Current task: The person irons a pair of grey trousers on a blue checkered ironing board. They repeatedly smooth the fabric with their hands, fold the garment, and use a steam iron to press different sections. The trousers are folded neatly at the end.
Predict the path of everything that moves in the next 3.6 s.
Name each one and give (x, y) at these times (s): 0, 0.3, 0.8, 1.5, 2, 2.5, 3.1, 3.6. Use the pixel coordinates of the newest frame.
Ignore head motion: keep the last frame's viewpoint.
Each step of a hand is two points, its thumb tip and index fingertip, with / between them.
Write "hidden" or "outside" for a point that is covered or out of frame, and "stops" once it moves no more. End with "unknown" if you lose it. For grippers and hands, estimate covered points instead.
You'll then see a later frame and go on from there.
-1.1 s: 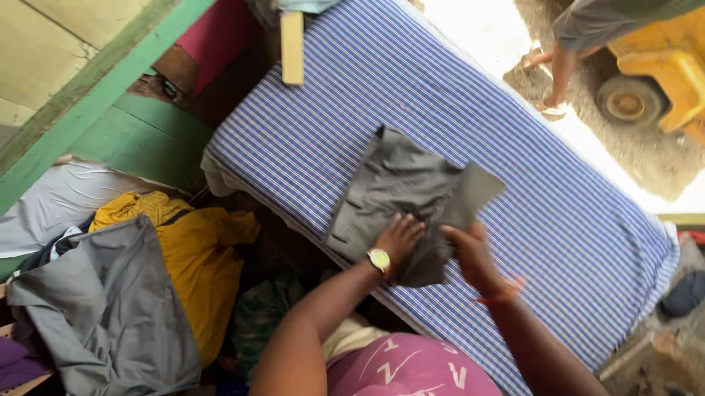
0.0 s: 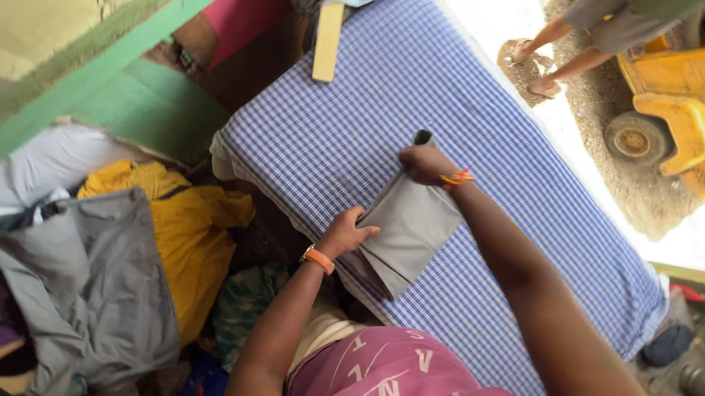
grey trousers: (410, 225) (397, 194) (384, 219) (389, 261) outside outside stops
left hand: (381, 228)/(369, 217) (387, 254)/(389, 252) (346, 223)/(341, 208) (392, 256)/(412, 245) outside (470, 387)/(490, 376) (399, 364)/(413, 370) (386, 325)/(399, 324)
right hand: (406, 167)/(399, 163) (477, 214)/(472, 215) (416, 283)/(409, 283) (425, 333)/(435, 335) outside outside outside outside

